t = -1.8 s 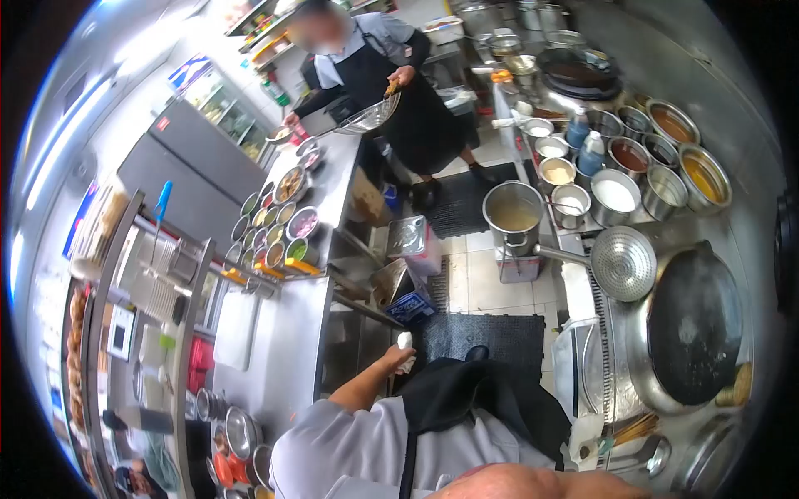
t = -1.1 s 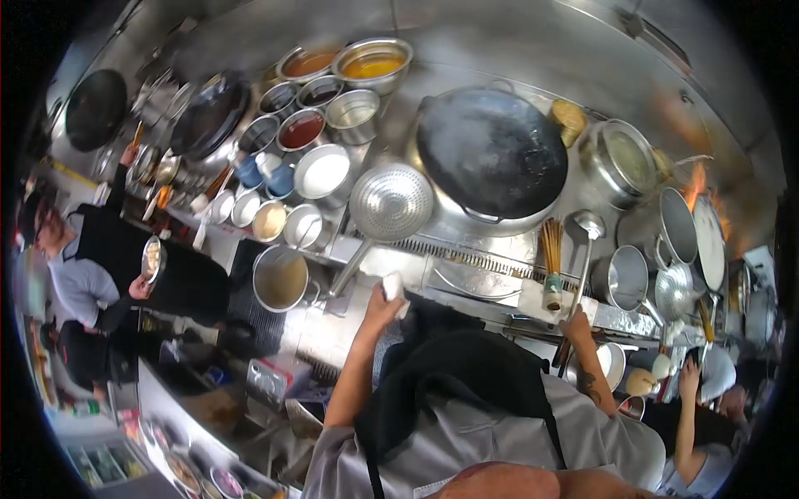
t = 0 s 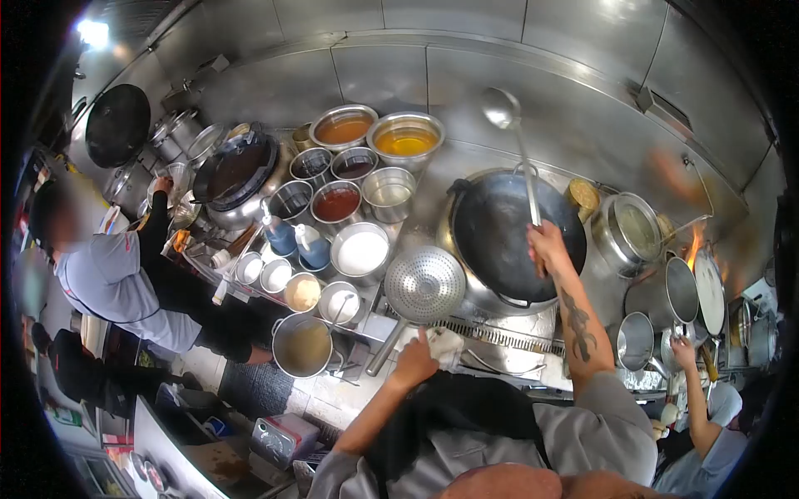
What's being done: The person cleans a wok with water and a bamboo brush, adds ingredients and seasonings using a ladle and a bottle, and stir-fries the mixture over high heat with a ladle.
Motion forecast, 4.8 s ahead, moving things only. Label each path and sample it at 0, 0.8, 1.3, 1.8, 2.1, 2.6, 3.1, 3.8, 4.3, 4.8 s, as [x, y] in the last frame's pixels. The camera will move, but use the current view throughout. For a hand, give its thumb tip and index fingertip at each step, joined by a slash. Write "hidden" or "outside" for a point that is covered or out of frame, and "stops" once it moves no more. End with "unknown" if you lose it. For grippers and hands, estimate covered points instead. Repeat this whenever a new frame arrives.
long steel ladle with wooden handle: [524, 168] [444, 136] [534, 233] [565, 277] [554, 265] [506, 137] [559, 264] [539, 262] hidden hidden
left hand: [433, 361]/[418, 329] [370, 449]/[364, 448] [356, 422]/[353, 417] [374, 429]/[369, 425] [381, 476]/[378, 472] [372, 458]/[367, 461] [374, 455]/[370, 452] outside outside outside
right hand: [530, 230]/[531, 234] [456, 149]/[457, 153] [559, 275]/[547, 269] [583, 326]/[576, 322] [572, 298]/[569, 301] [537, 168]/[525, 165] [575, 314]/[572, 310] [524, 314]/[523, 302] [478, 342]/[475, 327] [500, 340]/[498, 326]

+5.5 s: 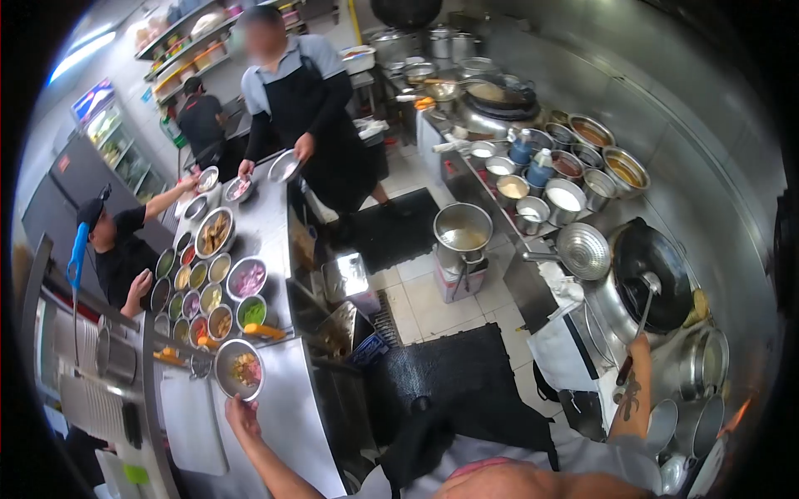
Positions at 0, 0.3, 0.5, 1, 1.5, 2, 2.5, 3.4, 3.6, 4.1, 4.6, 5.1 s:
long steel ladle with wooden handle: [645, 312] [655, 315] [664, 314] [660, 318] [663, 315] [683, 305] [679, 305] [682, 307] [678, 303] [667, 310] stops
small steel ingredient bowl: [238, 369] [334, 315] [432, 276] [573, 215] [659, 217] [667, 247] [671, 250] [677, 254] [666, 233] [507, 214] hidden hidden
left hand: [236, 393]/[235, 393] [314, 342]/[308, 344] [401, 300]/[401, 297] [544, 225]/[544, 223] [636, 225]/[631, 229] [650, 259]/[648, 257] [651, 263]/[653, 261] [657, 258]/[655, 256] [647, 245]/[641, 246] [489, 232]/[488, 230] [347, 345]/[345, 348] [360, 315]/[357, 318]
right hand: [636, 345]/[639, 339] [646, 348]/[648, 347] [654, 349]/[656, 345] [650, 364]/[651, 361] [646, 352]/[646, 355] [667, 330]/[667, 331] [665, 328]/[665, 330] [672, 336]/[671, 333] [661, 341]/[665, 333] [660, 357]/[666, 345] [660, 354]/[666, 340] [658, 350]/[662, 340]

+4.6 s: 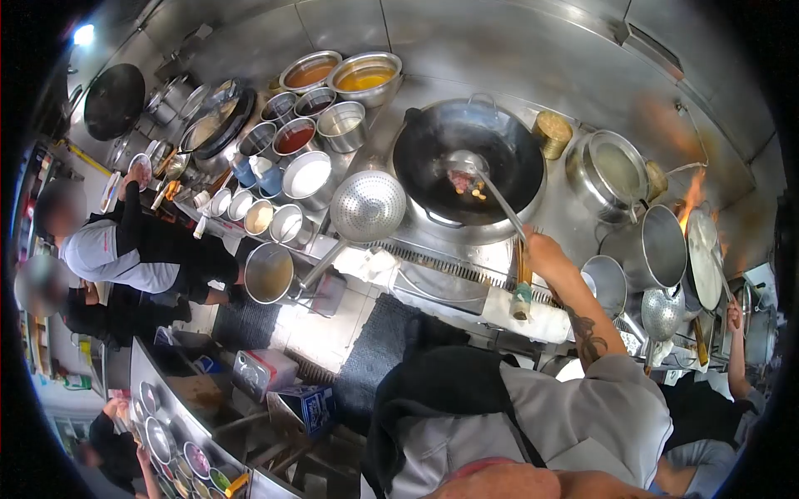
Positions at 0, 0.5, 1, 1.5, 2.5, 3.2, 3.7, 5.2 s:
long steel ladle with wooden handle: [498, 197] [494, 199] [482, 193] [480, 186] [482, 181] [492, 192] [477, 193] [491, 189]
left hand: [275, 453]/[278, 454] [259, 429]/[262, 430] [310, 358]/[308, 359] [308, 319]/[306, 322] [313, 319]/[308, 314] [343, 332]/[343, 330] [456, 223]/[452, 218] [463, 229]/[455, 232]
right hand: [530, 252]/[527, 226] [522, 250]/[520, 233] [505, 248]/[506, 231] [498, 237]/[500, 222] [492, 228]/[495, 219] [514, 247]/[517, 236] [505, 244]/[506, 229] [504, 235]/[504, 229]

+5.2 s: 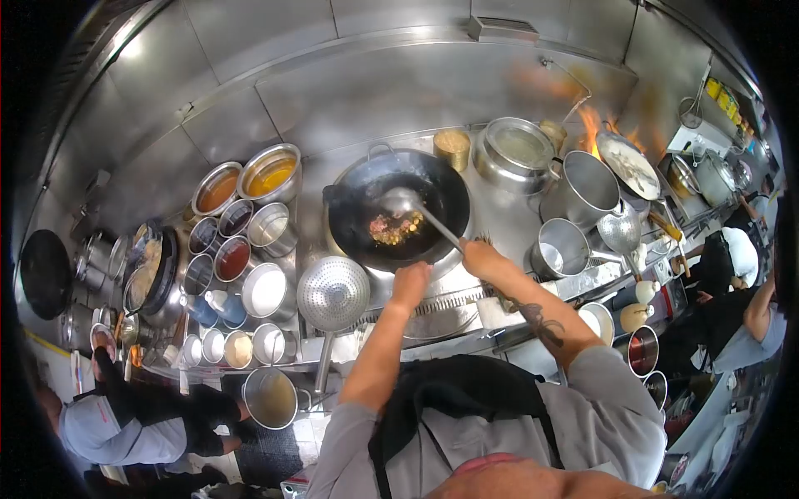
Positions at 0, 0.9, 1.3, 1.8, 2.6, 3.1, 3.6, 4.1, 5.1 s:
long steel ladle with wooden handle: [436, 222] [435, 222] [412, 240] [428, 234] [437, 218] [451, 215] [443, 210] [428, 227] [437, 236]
left hand: [431, 268]/[426, 274] [430, 269]/[426, 276] [427, 267]/[422, 274] [427, 266]/[422, 273] [424, 265]/[421, 264] [404, 384]/[400, 384] [490, 353]/[483, 353] [515, 333]/[506, 323] [426, 383]/[419, 376]
right hand: [467, 253]/[463, 249] [465, 253]/[461, 245] [466, 274]/[461, 260] [468, 264]/[465, 255] [470, 258]/[467, 243] [485, 255]/[483, 238] [480, 244]/[478, 236] [476, 258]/[469, 244] [493, 265]/[486, 256]

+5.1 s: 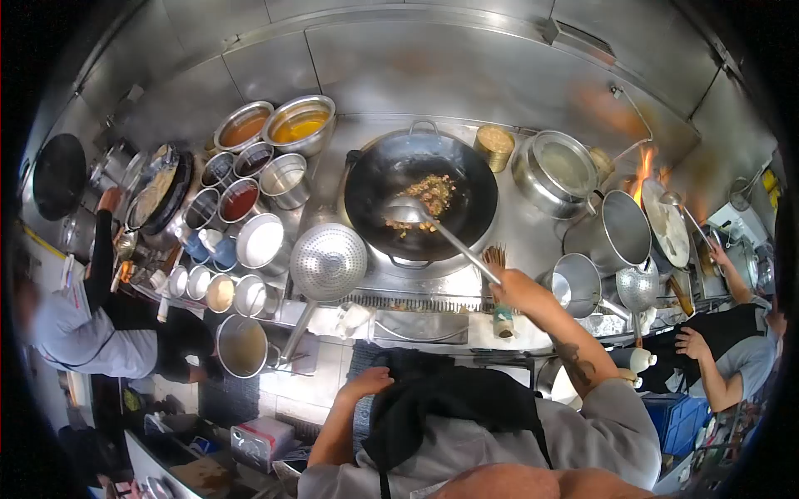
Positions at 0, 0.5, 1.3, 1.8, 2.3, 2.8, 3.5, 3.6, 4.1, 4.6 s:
long steel ladle with wooden handle: [449, 237] [443, 231] [446, 211] [432, 218] [454, 224] [460, 194] [460, 216] [461, 208] [452, 216] [445, 224]
left hand: [393, 380]/[390, 370] [427, 276]/[423, 267] [433, 266]/[429, 267] [432, 266]/[427, 267] [432, 265]/[430, 254] [469, 367]/[470, 361] [485, 367]/[489, 352] [485, 364]/[488, 353] [480, 367]/[482, 355] [378, 344]/[361, 336]
right hand: [497, 286]/[494, 274] [482, 276]/[480, 264] [475, 259]/[473, 251] [470, 270]/[472, 255] [487, 276]/[489, 262] [480, 243]/[481, 231] [505, 276]/[505, 254] [495, 265]/[497, 244] [487, 266]/[486, 246] [484, 277]/[484, 261]

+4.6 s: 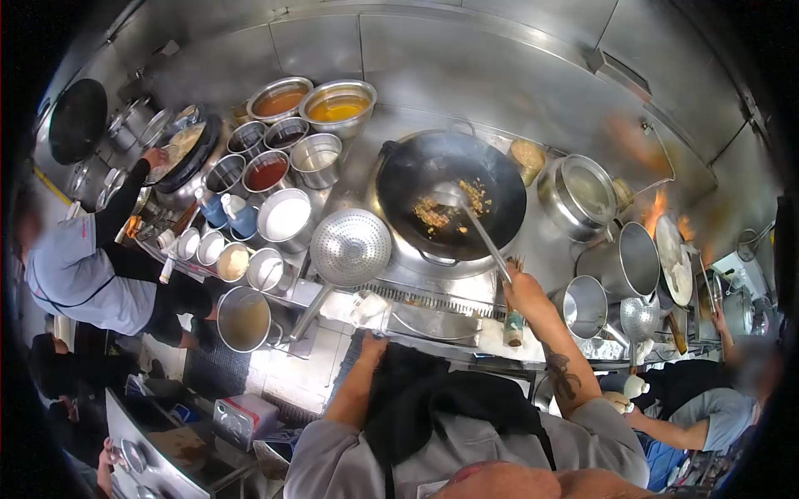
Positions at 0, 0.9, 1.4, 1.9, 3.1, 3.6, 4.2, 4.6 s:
long steel ladle with wooden handle: [477, 227] [368, 135] [292, 142] [284, 126] [480, 235] [480, 236] [460, 235] [474, 237]
left hand: [386, 336]/[369, 326] [376, 349]/[370, 332] [299, 417]/[287, 407] [299, 403]/[299, 397] [379, 383]/[377, 380] [456, 277]/[453, 267] [454, 264]/[452, 266] [454, 270]/[453, 271]
right hand: [507, 284]/[508, 269] [388, 184]/[387, 173] [301, 166]/[305, 166] [301, 142]/[300, 145] [509, 287]/[504, 268] [507, 288]/[504, 277] [489, 289]/[489, 281] [487, 285]/[488, 282]

